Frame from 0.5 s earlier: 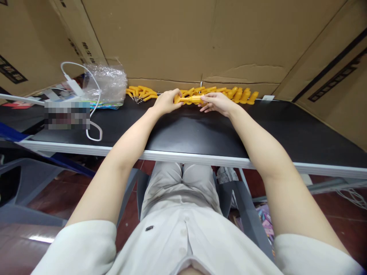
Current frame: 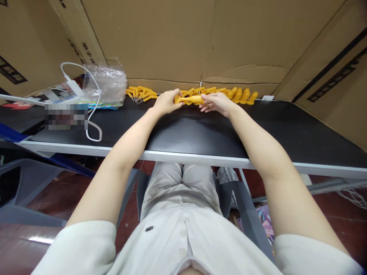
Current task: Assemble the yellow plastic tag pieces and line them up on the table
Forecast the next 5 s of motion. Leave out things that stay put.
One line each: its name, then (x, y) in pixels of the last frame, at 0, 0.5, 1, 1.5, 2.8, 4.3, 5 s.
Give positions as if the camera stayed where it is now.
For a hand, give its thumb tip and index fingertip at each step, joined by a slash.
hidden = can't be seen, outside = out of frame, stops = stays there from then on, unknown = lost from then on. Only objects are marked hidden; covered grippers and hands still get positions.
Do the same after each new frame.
yellow corkscrew with sleeve: (190, 99) (215, 72) (202, 90) stops
yellow plastic sleeve: hidden hidden hidden hidden (241, 83) (220, 108) (219, 109)
left hand: (181, 105)/(181, 97) (182, 104)/(182, 88) (181, 104)/(181, 99) (180, 104)/(181, 101) (179, 104)/(181, 101) (156, 106)/(153, 100) (152, 95)/(151, 89)
right hand: (195, 94)/(200, 99) (214, 59)/(214, 66) (199, 92)/(198, 84) (201, 99)/(201, 90) (239, 84)/(242, 79) (215, 109)/(218, 105) (215, 109)/(218, 105)

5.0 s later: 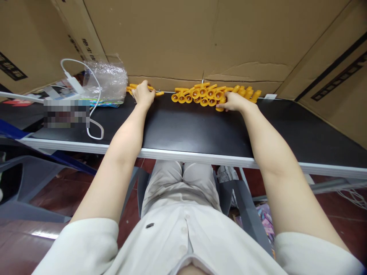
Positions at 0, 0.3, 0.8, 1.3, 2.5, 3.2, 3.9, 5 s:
yellow T-handle with metal spiral: (150, 91) (153, 93) (159, 95) (160, 97) (165, 92) (177, 100) (176, 99) (179, 96)
yellow plastic sleeve: (221, 108) (221, 108) (221, 108) (221, 108) (221, 109) (205, 101) (201, 99) (196, 97)
left hand: (153, 93)/(152, 86) (155, 88)/(153, 80) (160, 91)/(160, 87) (164, 98)/(162, 99) (170, 93)/(168, 101) (175, 105)/(176, 97) (173, 105)/(173, 96) (177, 100)/(179, 94)
right hand: (217, 108)/(219, 103) (217, 108)/(220, 104) (217, 108)/(220, 104) (217, 108)/(220, 104) (215, 112)/(221, 112) (202, 107)/(204, 106) (198, 104)/(196, 100) (193, 86)/(198, 101)

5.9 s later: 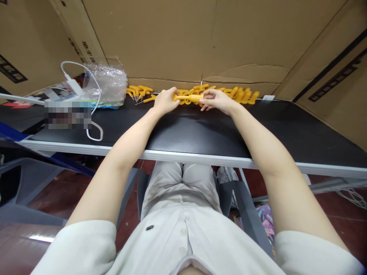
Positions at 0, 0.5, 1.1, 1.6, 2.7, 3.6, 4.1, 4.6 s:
right hand: (193, 98)/(199, 98) (202, 85)/(199, 106) (197, 88)/(200, 99) (199, 83)/(197, 103) (195, 86)/(199, 99) (199, 85)/(201, 99) (196, 97)/(199, 95) (195, 93)/(200, 98)

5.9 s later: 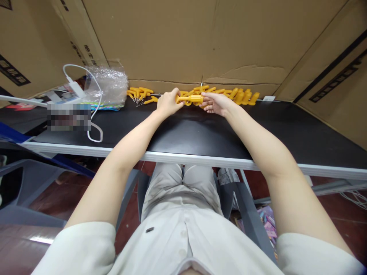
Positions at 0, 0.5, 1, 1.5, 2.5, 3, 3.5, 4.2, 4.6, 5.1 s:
yellow T-handle with metal spiral: (180, 99) (182, 92) (186, 79) (183, 92) (189, 89) stops
yellow plastic sleeve: (196, 99) (201, 90) (195, 80) (188, 93) stops
yellow T-handle with metal spiral: (151, 100) (151, 100) (151, 100) (151, 100) (151, 100) (151, 100) (153, 99) (156, 100) (159, 94) (167, 88)
yellow plastic sleeve: hidden hidden hidden hidden hidden hidden (241, 107) (241, 107) (241, 107) (231, 83)
left hand: (181, 104)/(179, 97) (186, 103)/(184, 80) (168, 103)/(170, 103) (169, 104)/(171, 104) (171, 105)/(172, 106) (171, 105)/(172, 106) (152, 102)/(150, 95) (158, 106)/(154, 101) (159, 100)/(159, 100) (167, 88)/(167, 90)
right hand: (199, 94)/(202, 99) (205, 81)/(205, 85) (189, 84)/(189, 78) (187, 96)/(184, 91) (234, 92)/(238, 96) unknown

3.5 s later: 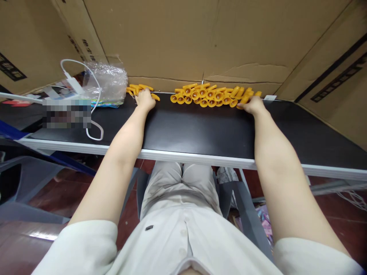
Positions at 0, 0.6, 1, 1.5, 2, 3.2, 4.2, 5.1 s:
yellow T-handle with metal spiral: (153, 96) (156, 98) (159, 91) (167, 85) (173, 87) (180, 98) (180, 98) (176, 97)
yellow plastic sleeve: (242, 106) (242, 106) (242, 106) (232, 81) (200, 103) (199, 101) (196, 100) (194, 95)
left hand: (152, 100)/(149, 92) (158, 104)/(154, 99) (159, 98)/(159, 98) (168, 86)/(167, 87) (176, 86)/(172, 88) (184, 105)/(184, 87) (178, 105)/(181, 99) (177, 104)/(178, 98)
right hand: (238, 106)/(243, 103) (238, 106)/(243, 103) (237, 105)/(243, 102) (228, 88)/(231, 81) (198, 108)/(198, 105) (197, 107)/(196, 103) (193, 92)/(201, 102) (189, 99)/(197, 93)

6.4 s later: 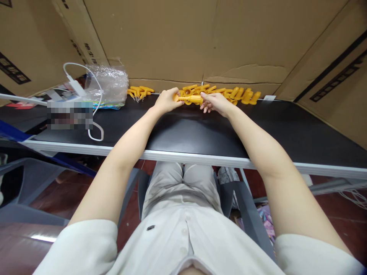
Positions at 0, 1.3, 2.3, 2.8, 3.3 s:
yellow T-handle with metal spiral: (179, 98) (179, 98) (211, 76) (211, 87) (211, 87)
yellow plastic sleeve: (195, 99) (195, 97) (219, 83) (210, 91) (210, 91)
left hand: (180, 104)/(178, 98) (180, 104)/(180, 96) (179, 105)/(181, 103) (179, 106)/(180, 105) (179, 106)/(180, 107)
right hand: (195, 90)/(201, 102) (195, 97)/(200, 98) (214, 88)/(213, 77) (212, 89)/(214, 77) (245, 91)/(241, 87)

